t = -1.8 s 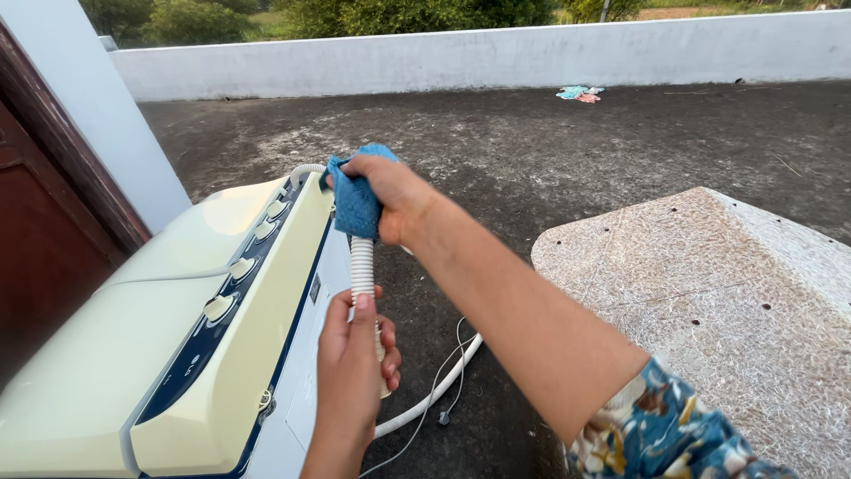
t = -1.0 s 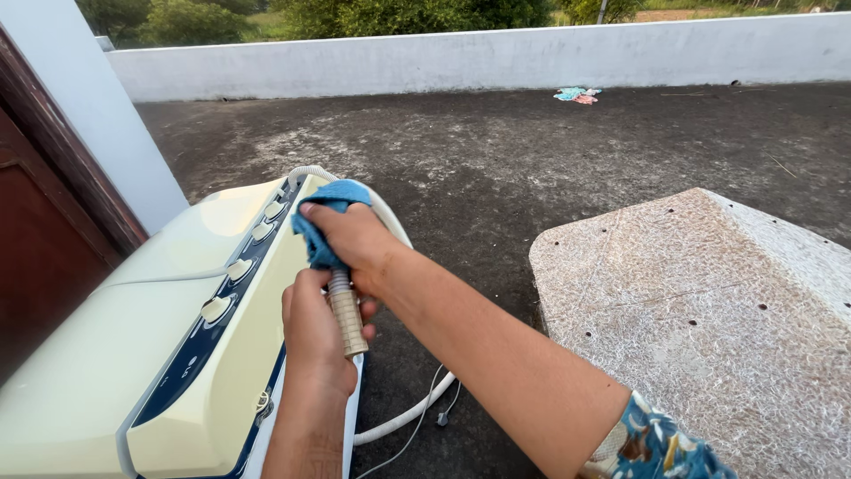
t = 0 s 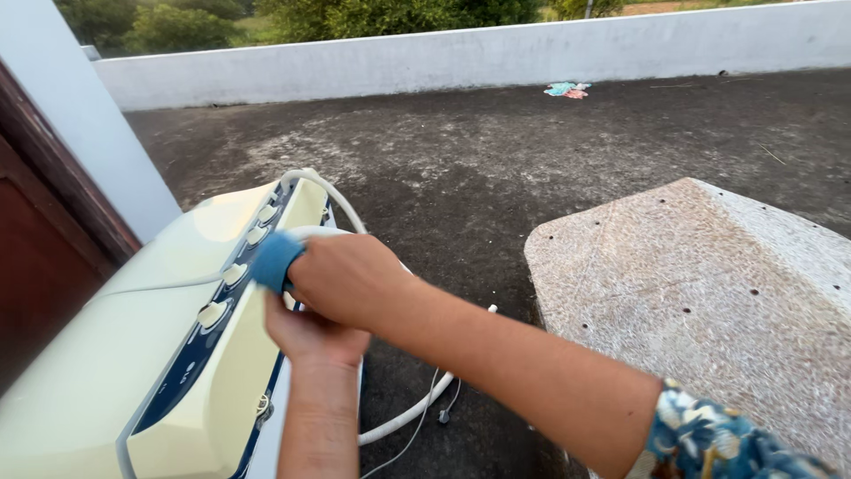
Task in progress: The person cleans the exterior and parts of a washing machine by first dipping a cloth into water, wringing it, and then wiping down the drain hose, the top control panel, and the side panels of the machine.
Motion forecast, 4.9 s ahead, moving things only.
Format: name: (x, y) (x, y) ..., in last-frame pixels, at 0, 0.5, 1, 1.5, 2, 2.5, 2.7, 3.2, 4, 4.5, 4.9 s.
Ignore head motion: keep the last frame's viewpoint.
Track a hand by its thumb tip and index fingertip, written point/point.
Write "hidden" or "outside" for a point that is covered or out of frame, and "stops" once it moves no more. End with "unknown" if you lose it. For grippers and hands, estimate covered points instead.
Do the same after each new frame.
blue cleaning cloth: (275, 259) (397, 237) (372, 292) (434, 279) (364, 307) (402, 313) (378, 300) (413, 299) (433, 243) (378, 286) (440, 301)
thin white ribbed hose with cream end connector: (332, 229) (284, 230) (338, 258) (331, 263) (337, 214) (344, 284) (340, 281) (330, 270) (320, 210) (319, 227) (350, 244)
left hand: (271, 278)/(311, 248) (298, 226)/(322, 215) (303, 228)/(324, 244) (258, 210)/(289, 232) (285, 221)/(310, 242) (272, 239)/(294, 255) (270, 239)/(297, 254) (293, 229)/(304, 252) (309, 231)/(329, 255) (338, 233)/(362, 227) (329, 225)/(346, 221)
right hand: (304, 287)/(312, 286) (396, 277)/(397, 205) (406, 305)/(377, 286) (436, 260)/(432, 261) (395, 326)/(359, 300) (390, 299)/(388, 294) (404, 307)/(389, 276) (401, 289)/(401, 280) (427, 276)/(433, 248) (394, 304)/(379, 257) (456, 247)/(422, 276)

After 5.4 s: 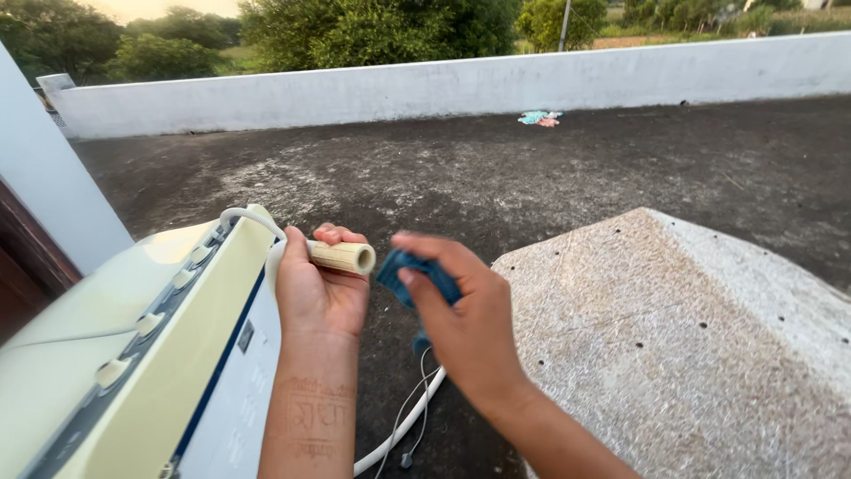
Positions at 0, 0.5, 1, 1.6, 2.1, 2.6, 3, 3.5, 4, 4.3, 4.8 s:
blue cleaning cloth: (418, 277) (410, 252) (404, 247) (401, 259) (379, 251) (377, 244) (424, 300) (478, 258) (461, 315) (431, 266) (354, 248)
thin white ribbed hose with cream end connector: (327, 254) (293, 249) (276, 244) (268, 257) (266, 264) (278, 244) (264, 233) (283, 240) (277, 248) (266, 241) (257, 268)
left hand: (284, 231)/(313, 232) (308, 220)/(339, 227) (301, 224)/(318, 223) (286, 225)/(314, 228) (287, 227)/(316, 235) (299, 212)/(329, 224) (309, 207)/(328, 229) (322, 219)/(336, 232) (303, 214)/(325, 226) (308, 225)/(313, 219) (329, 235)/(355, 223)
right hand: (405, 272)/(405, 236) (387, 249)/(397, 224) (401, 250)/(405, 237) (372, 263)/(369, 247) (381, 289)/(368, 269) (387, 268)/(386, 243) (390, 268)/(397, 251) (400, 284)/(399, 267) (431, 250)/(418, 263) (428, 210)/(414, 209) (358, 233)/(372, 253)

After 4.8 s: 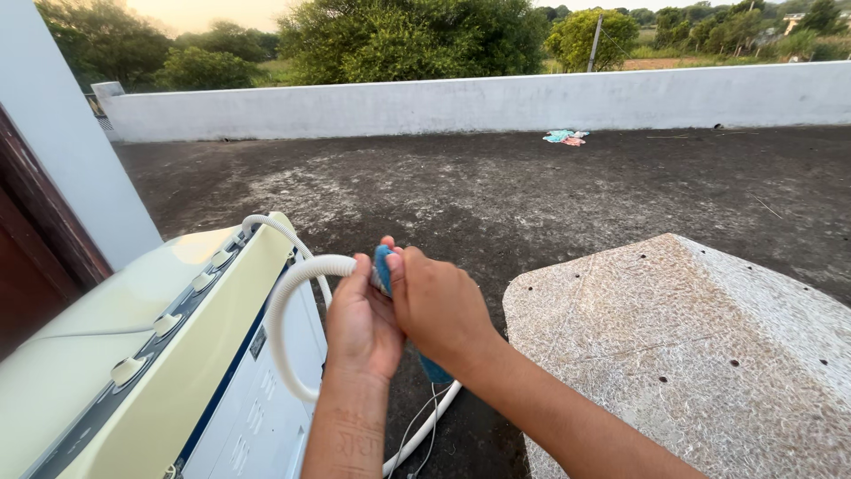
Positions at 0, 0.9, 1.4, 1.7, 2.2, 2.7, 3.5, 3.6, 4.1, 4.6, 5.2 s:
blue cleaning cloth: (386, 270) (410, 370) (445, 314) (464, 320) (457, 391) (460, 450) outside outside outside outside (288, 401)
thin white ribbed hose with cream end connector: (287, 286) (357, 248) (341, 303) (355, 302) (361, 316) (395, 302) (341, 402) (338, 404) (313, 397) (257, 404) (257, 404)
left hand: (360, 255)/(387, 243) (340, 242)/(366, 239) (387, 265)/(411, 279) (409, 328)/(425, 342) (409, 351)/(414, 365) (427, 402)/(436, 411) outside outside outside outside (270, 356)/(261, 367)
right hand: (391, 256)/(404, 275) (430, 296)/(388, 312) (466, 267)/(442, 275) (482, 282)/(462, 291) (466, 347)/(452, 356) (465, 405)/(453, 412) outside outside outside outside (310, 357)/(306, 361)

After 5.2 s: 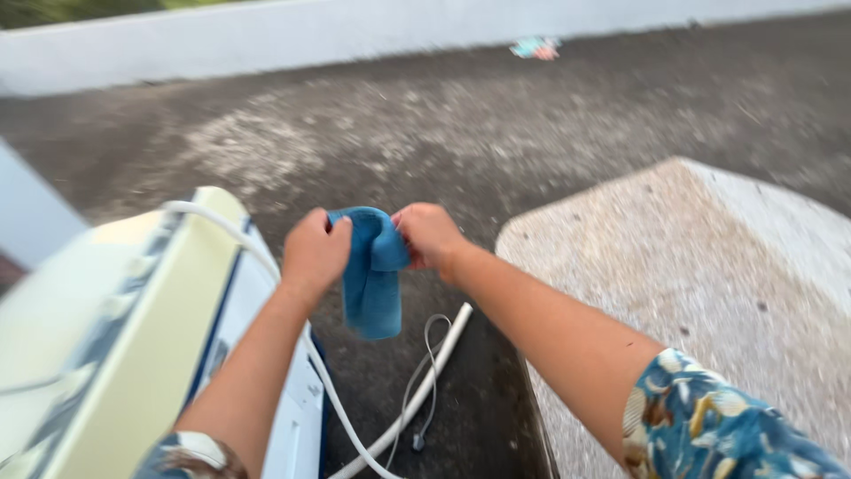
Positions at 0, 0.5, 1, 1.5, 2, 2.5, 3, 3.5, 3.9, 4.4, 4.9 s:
blue cleaning cloth: (371, 269) (154, 218) outside outside outside outside outside outside outside outside outside
left hand: (345, 217)/(334, 232) (58, 134)/(50, 147) outside unknown
right hand: (392, 218)/(386, 225) (149, 152)/(163, 159) outside outside outside outside outside outside outside outside outside

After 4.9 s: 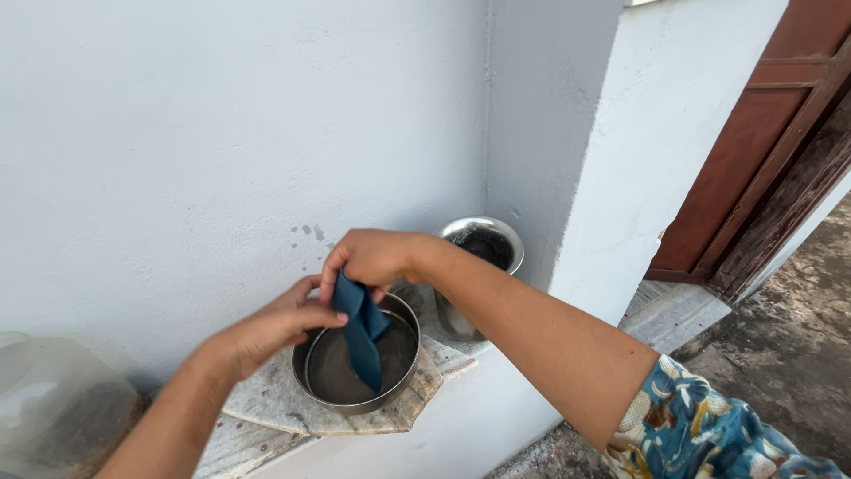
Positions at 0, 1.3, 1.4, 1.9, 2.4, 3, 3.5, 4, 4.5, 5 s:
blue cleaning cloth: (359, 326) (354, 344) (352, 347) (349, 339) (361, 343) (332, 331) (369, 337) (382, 341) (350, 333) (369, 325)
left hand: (347, 317)/(327, 286) (352, 348)/(355, 337) (351, 346)/(361, 334) (386, 351)/(378, 348) (350, 351)/(349, 350) (375, 357)/(353, 361) (364, 345)/(366, 341) (354, 356)/(369, 306) (353, 326)/(355, 340) (363, 332)/(361, 341)
right hand: (358, 280)/(327, 298) (388, 327)/(336, 311) (389, 341)/(338, 322) (370, 333)/(353, 314) (378, 350)/(377, 343) (360, 342)/(326, 310) (385, 332)/(381, 324) (389, 342)/(389, 354) (376, 327)/(340, 302) (385, 326)/(383, 316)

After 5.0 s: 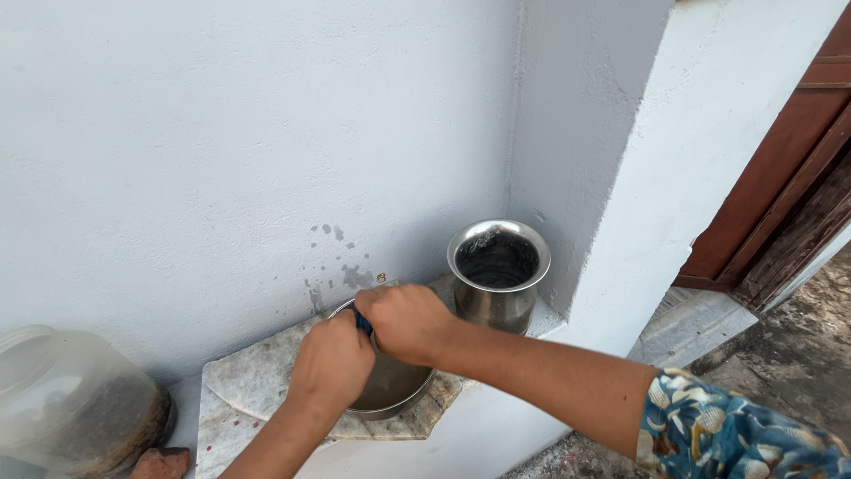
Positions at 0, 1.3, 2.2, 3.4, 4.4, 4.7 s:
blue cleaning cloth: (362, 322) (334, 292) (546, 213) outside outside outside
left hand: (356, 329)/(355, 338) (308, 299)/(316, 292) (500, 106)/(498, 167) (818, 185)/(780, 214) outside outside
right hand: (378, 322)/(376, 313) (348, 310)/(341, 272) (550, 150)/(514, 166) outside outside outside

